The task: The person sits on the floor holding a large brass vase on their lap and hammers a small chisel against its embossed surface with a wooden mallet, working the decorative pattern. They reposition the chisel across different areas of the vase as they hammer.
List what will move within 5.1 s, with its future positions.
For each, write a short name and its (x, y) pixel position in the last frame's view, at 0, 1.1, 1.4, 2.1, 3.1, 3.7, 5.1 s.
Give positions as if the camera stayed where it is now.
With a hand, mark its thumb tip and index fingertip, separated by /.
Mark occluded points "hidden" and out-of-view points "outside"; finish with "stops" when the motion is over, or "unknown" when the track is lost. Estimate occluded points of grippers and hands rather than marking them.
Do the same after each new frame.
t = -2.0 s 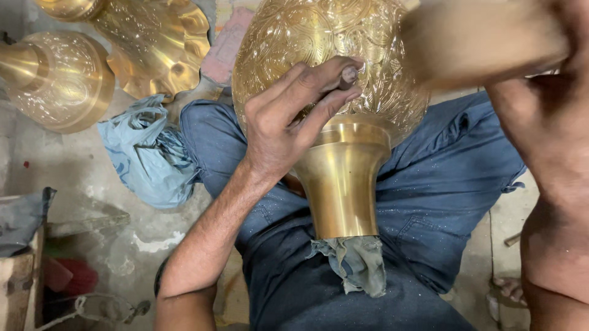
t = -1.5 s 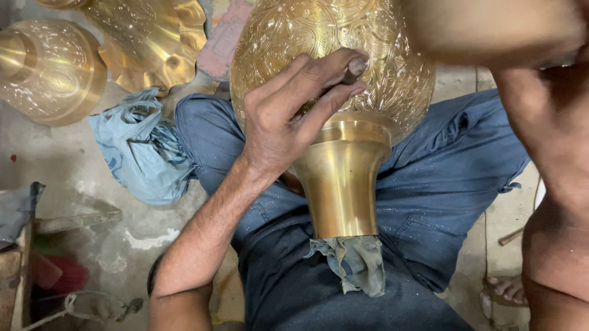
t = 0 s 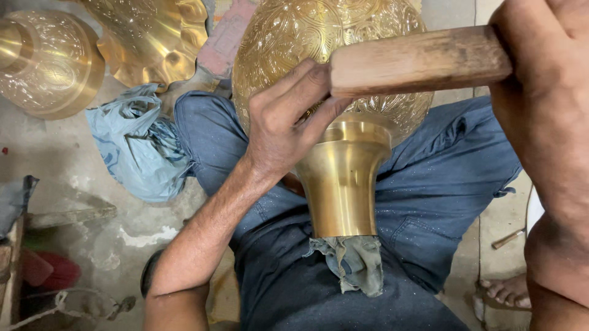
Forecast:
wooden mallet: (423, 61) (478, 2) (450, 20) outside outside outside outside
small metal chisel: hidden (345, 52) hidden hidden hidden outside outside
left hand: (344, 96)/(339, 62) (341, 76)/(331, 35) (344, 70)/(332, 30) (362, 44)/(353, 1) (356, 38)/outside (366, 24)/outside outside
right hand: (499, 65)/(498, 49) (538, 34)/(543, 9) (546, 19)/(546, 4) outside outside outside outside

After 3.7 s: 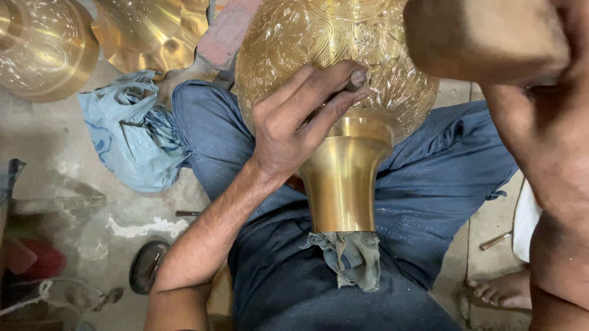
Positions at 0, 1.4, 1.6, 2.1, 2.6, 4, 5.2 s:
wooden mallet: (488, 41) (526, 10) (494, 51) (537, 15) (541, 5) outside outside
small metal chisel: (355, 80) (370, 63) (369, 67) (375, 61) (380, 59) (401, 35) (427, 11)
left hand: (350, 96)/(346, 69) (364, 82)/(360, 49) (355, 84)/(357, 51) (361, 84)/(359, 47) (369, 79)/(370, 42) (386, 61)/(387, 17) (400, 40)/outside
right hand: (505, 73)/(503, 46) (506, 39)/outside (537, 50)/(540, 21) (558, 49)/(557, 21) (579, 34)/(584, 10) outside outside

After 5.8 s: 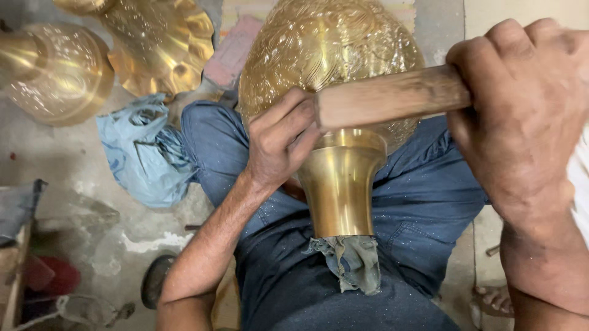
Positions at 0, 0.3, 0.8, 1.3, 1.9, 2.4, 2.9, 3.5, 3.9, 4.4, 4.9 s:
wooden mallet: (396, 97) (396, 111) (400, 96) (457, 123) (413, 138) (398, 133) (392, 136) (391, 132) (456, 123) (450, 120) (442, 116)
small metal chisel: (349, 114) (350, 116) (352, 118) (353, 130) (352, 134) (347, 135) (343, 139) (346, 137) (349, 134) (347, 132) (347, 126)
left hand: (327, 118)/(323, 101) (317, 132)/(318, 118) (343, 132)/(354, 109) (343, 146)/(354, 123) (343, 147)/(354, 123) (343, 147)/(354, 122) (342, 148)/(355, 124) (342, 146)/(355, 124) (341, 145)/(352, 122) (339, 144)/(350, 121) (340, 138)/(348, 116)
right hand: (465, 91)/(464, 72) (428, 104)/(429, 90) (406, 128)/(427, 97) (417, 139)/(438, 130) (414, 143)/(426, 137) (416, 146)/(427, 143) (418, 145)/(429, 139) (416, 145)/(422, 144) (420, 147)/(433, 136) (416, 138)/(429, 127) (405, 131)/(422, 117)

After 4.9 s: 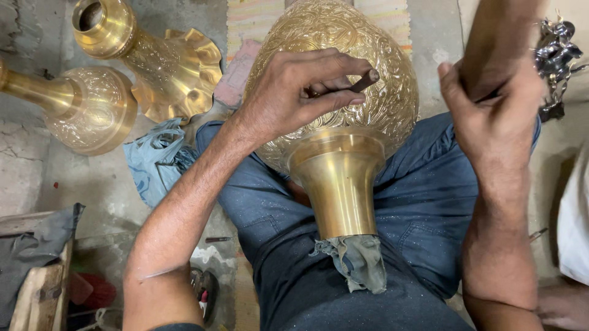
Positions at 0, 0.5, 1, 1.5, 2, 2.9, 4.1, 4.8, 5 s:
wooden mallet: (499, 48) (476, 48) (447, 39) (424, 61) (415, 66) (495, 50) (440, 53) (438, 52) (416, 69)
right hand: (444, 81)/(468, 54) (442, 75)/(464, 60) (446, 73)/(466, 63) (446, 80)/(467, 64) (435, 76)/(457, 68) (458, 77)/(466, 55) (448, 81)/(467, 72) (447, 79)/(470, 66) (450, 96)/(464, 80)

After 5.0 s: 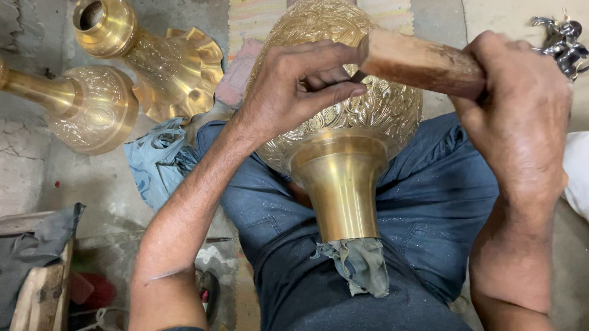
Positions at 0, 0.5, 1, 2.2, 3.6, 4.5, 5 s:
wooden mallet: (425, 64) (428, 53) (476, 47) (422, 63) outside outside outside
small metal chisel: (359, 75) (362, 71) (364, 69) (359, 67) (351, 54) stops
left hand: (357, 91)/(363, 53) (357, 92)/(357, 56) (357, 93)/(363, 54) (352, 86)/(361, 46) (348, 78)/(347, 43) (349, 74)/(348, 36) (346, 78)/(343, 42)
right hand: (461, 94)/(478, 75) (452, 83)/(475, 65) (446, 86)/(471, 70) (446, 89)/(467, 79) (439, 40)/(471, 20) (443, 35)/(467, 13) (430, 43)/(452, 10)

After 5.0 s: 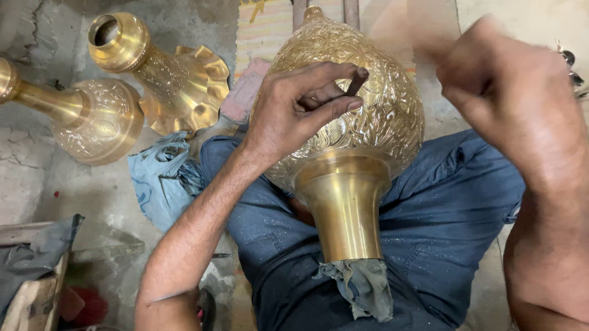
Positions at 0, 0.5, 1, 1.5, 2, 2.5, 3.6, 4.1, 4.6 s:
wooden mallet: (428, 32) (465, 38) (415, 71) (416, 46) (412, 74) (464, 52) (428, 66) (463, 59) (416, 70)
small metal chisel: (356, 83) (355, 83) (353, 92) (355, 85) (352, 93) (354, 89) (355, 91) (355, 92) (355, 96)
left hand: (351, 108)/(348, 73) (353, 106)/(350, 71) (352, 110)/(351, 74) (353, 108)/(353, 73) (352, 109)/(352, 74) (351, 110)/(348, 78) (350, 113)/(351, 80) (346, 114)/(351, 80) (347, 117)/(352, 85)
right hand: (437, 77)/(460, 46) (441, 73)/(475, 69) (441, 86)/(467, 74) (443, 79)/(468, 63) (447, 85)/(467, 77) (435, 95)/(455, 79) (454, 98)/(471, 80) (447, 99)/(473, 83) (435, 102)/(463, 87)

